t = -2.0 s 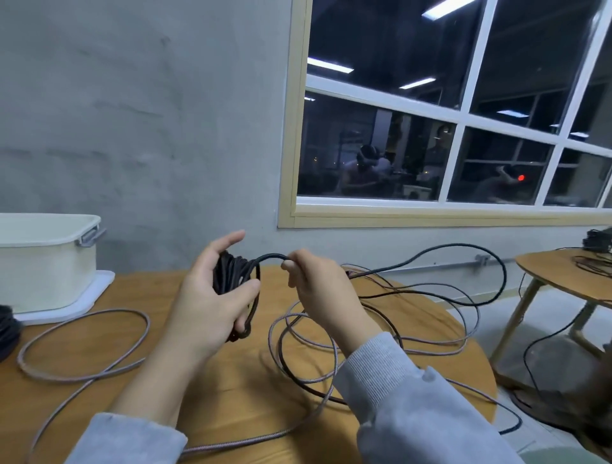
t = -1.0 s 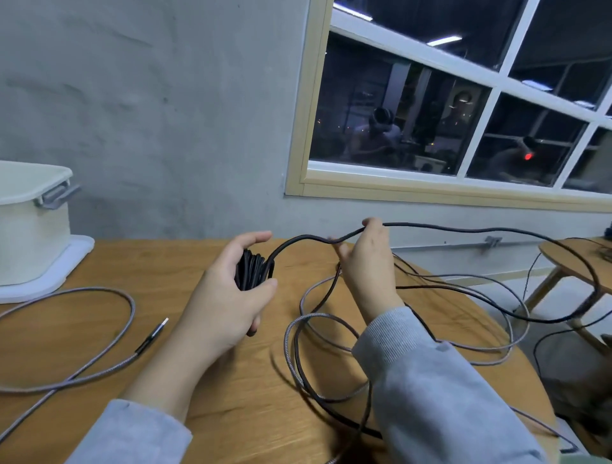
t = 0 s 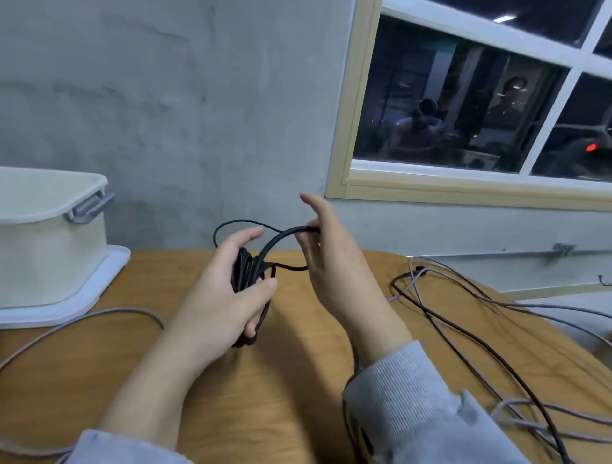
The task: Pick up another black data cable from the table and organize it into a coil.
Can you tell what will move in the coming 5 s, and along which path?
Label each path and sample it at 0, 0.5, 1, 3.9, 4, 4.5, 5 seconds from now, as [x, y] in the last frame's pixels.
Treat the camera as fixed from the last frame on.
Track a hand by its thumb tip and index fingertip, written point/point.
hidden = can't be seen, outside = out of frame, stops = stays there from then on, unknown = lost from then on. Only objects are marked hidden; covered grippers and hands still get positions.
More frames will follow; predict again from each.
black data cable: [249, 275] [261, 281] [221, 249] [244, 272] [235, 272] [245, 269] [264, 287]
left hand: [271, 275]/[268, 223] [287, 294]/[282, 222] [197, 219]/[180, 184] [278, 287]/[282, 242] [267, 278]/[266, 233] [278, 275]/[267, 225] [271, 260]/[285, 231]
right hand: [296, 230]/[295, 197] [286, 237]/[277, 241] [286, 254]/[261, 236] [250, 279]/[264, 268] [268, 271]/[263, 266] [292, 253]/[289, 238] [298, 254]/[280, 230]

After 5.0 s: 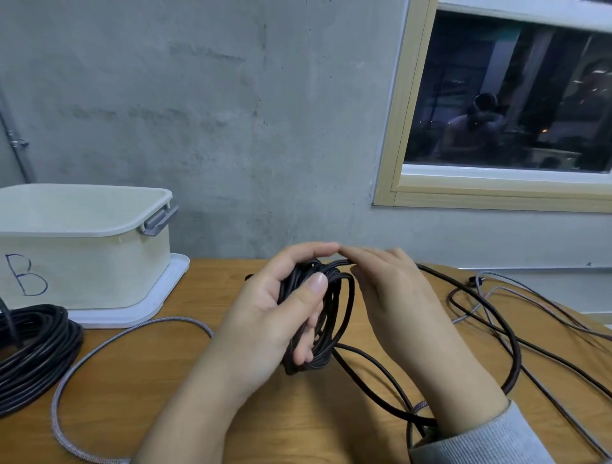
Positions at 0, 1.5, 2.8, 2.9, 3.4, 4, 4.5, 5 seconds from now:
black data cable: [320, 308] [277, 276] [299, 272] [297, 265] [209, 256] [195, 250] [218, 256] [184, 248]
left hand: [331, 283]/[346, 251] [258, 245]/[262, 210] [289, 236]/[288, 191] [278, 226]/[275, 185] [179, 222]/[159, 207] [224, 232]/[210, 212] [239, 240]/[232, 206] [218, 220]/[216, 202]
right hand: [354, 272]/[335, 246] [408, 276]/[368, 251] [318, 240]/[288, 220] [309, 253]/[287, 242] [262, 327]/[264, 316] [236, 327]/[241, 339] [264, 323]/[291, 302] [257, 300]/[253, 290]

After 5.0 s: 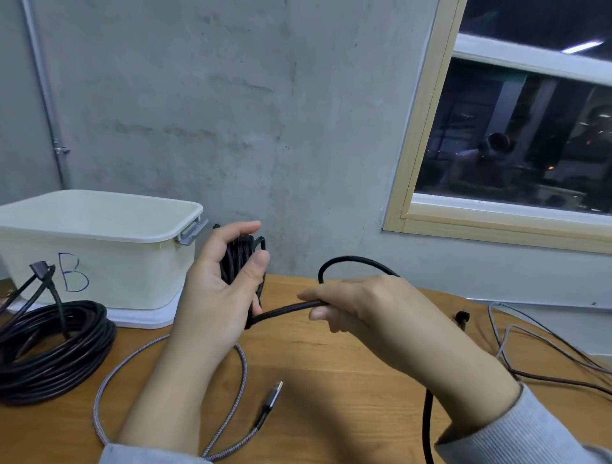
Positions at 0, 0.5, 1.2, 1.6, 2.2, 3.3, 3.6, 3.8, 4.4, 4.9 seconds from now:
black data cable: [239, 260] [286, 275] [301, 230] [381, 295] [438, 351] [379, 317] [338, 303] [332, 302] [286, 304] [288, 306]
left hand: [268, 239]/[268, 223] [328, 289]/[326, 243] [366, 239]/[374, 179] [450, 323]/[538, 245] [515, 383]/[603, 330] [474, 379]/[519, 333] [411, 348]/[439, 302] [413, 348]/[423, 283] [341, 313]/[343, 250] [329, 322]/[326, 258]
right hand: [299, 309]/[289, 301] [321, 292]/[310, 272] [426, 337]/[462, 351] [580, 234]/[592, 267] [599, 446]/[590, 363] outside/[532, 450] [471, 455]/[479, 436] [512, 400]/[511, 396] outside/[572, 208] [405, 157]/[392, 176]

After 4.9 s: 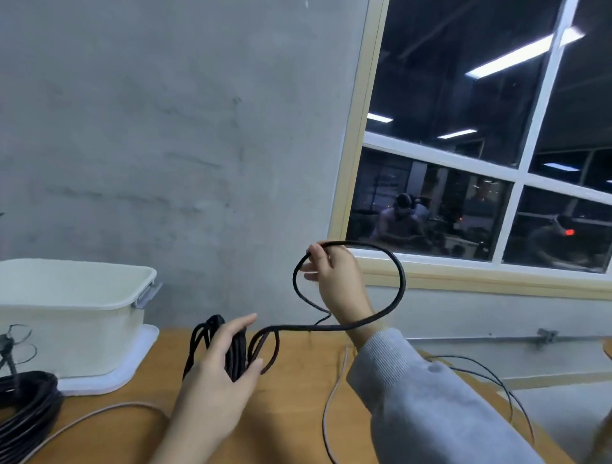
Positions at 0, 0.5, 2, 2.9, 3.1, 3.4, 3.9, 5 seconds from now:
black data cable: [235, 352] [222, 333] [221, 328] [253, 350] [256, 349] [265, 348] [272, 350] [200, 326]
left hand: [265, 361]/[261, 316] [248, 332]/[242, 299] [237, 315]/[228, 295] [266, 339]/[265, 307] [266, 342]/[266, 310] [281, 344]/[282, 316] [273, 326]/[277, 297] [170, 299]/[174, 300]
right hand: [314, 245]/[305, 257] [298, 297]/[301, 314] [257, 358]/[259, 350] [289, 326]/[285, 305] [282, 329]/[290, 320] [289, 322]/[292, 326] [305, 327]/[292, 301] [290, 334]/[298, 340]

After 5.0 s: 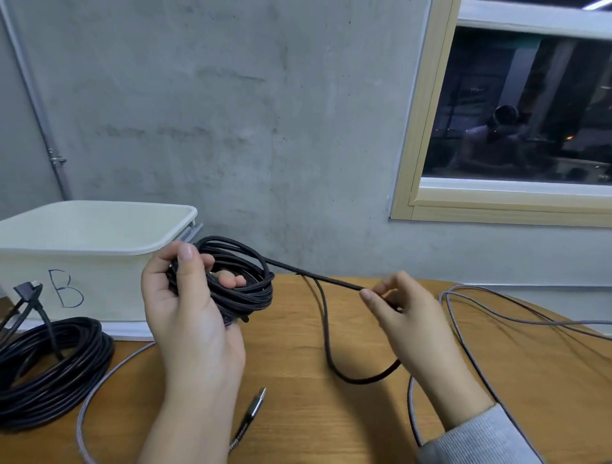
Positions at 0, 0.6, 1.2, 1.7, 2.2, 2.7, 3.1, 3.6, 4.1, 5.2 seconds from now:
black data cable: [229, 279] [220, 281] [211, 274] [292, 289] [338, 304] [335, 323] [287, 282] [277, 277] [232, 284] [320, 300]
left hand: [179, 244]/[185, 245] [176, 241]/[179, 246] [236, 260]/[234, 240] [326, 299]/[342, 259] [353, 305]/[349, 237] [328, 287]/[327, 218] [242, 243]/[238, 209] [227, 235]/[226, 209] [188, 246]/[190, 232] [388, 360]/[347, 236]
right hand: [359, 290]/[372, 298] [320, 317]/[326, 318] [335, 323]/[336, 325] [361, 279]/[344, 285] [394, 253]/[388, 255] [370, 269]/[345, 262] [381, 276]/[379, 269] [346, 299]/[349, 308] [313, 323]/[306, 308] [336, 303]/[330, 297]

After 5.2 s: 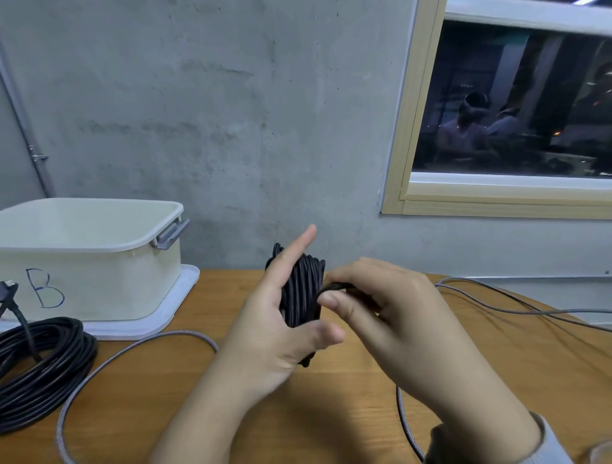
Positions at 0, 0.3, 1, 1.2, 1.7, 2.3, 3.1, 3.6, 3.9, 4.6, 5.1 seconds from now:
black data cable: [302, 292] [306, 293] [310, 314] [308, 319] [287, 286] [262, 277] [216, 268] [221, 269] [249, 274] [225, 283] [250, 297]
left hand: [369, 350]/[329, 227] [346, 308]/[329, 230] [295, 270]/[301, 210] [279, 263]/[296, 209] [256, 239]/[262, 212] [210, 235]/[221, 212] [177, 229]/[164, 207] [239, 250]/[242, 223] [278, 266]/[283, 231] [210, 256]/[211, 220] [236, 269]/[247, 238]
right hand: [318, 295]/[313, 289] [342, 275]/[341, 275] [355, 267]/[329, 266] [360, 268]/[339, 257] [337, 284]/[314, 266] [319, 304]/[306, 310] [300, 339]/[303, 351] unknown

